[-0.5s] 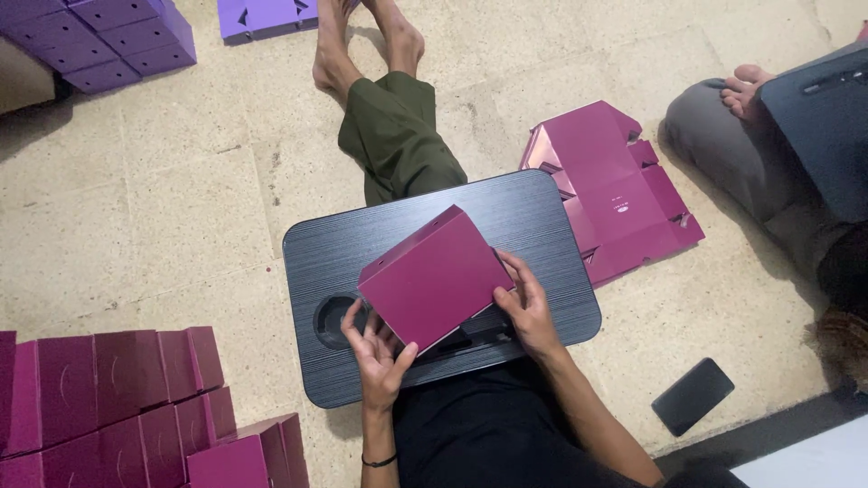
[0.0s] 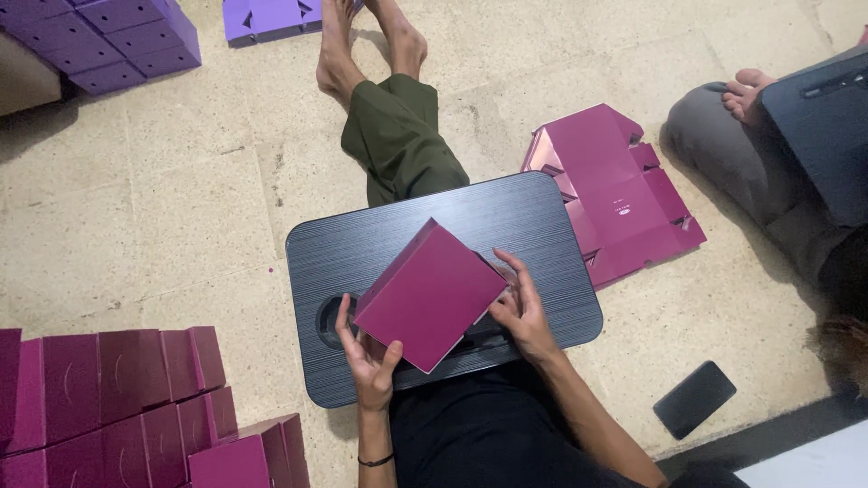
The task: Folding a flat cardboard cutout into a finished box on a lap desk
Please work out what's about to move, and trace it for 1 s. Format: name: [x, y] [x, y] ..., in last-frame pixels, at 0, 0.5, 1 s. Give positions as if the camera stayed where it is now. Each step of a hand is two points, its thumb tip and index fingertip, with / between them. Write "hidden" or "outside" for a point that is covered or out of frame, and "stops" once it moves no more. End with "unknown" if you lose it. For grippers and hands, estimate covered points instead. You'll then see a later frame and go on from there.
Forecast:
magenta cardboard box: [430, 294] [429, 289] [453, 268]
left hand: [398, 340]/[343, 297] [399, 332]/[348, 292] [378, 335]/[360, 292]
right hand: [490, 303]/[498, 252] [483, 291]/[489, 262] [511, 273]/[507, 254]

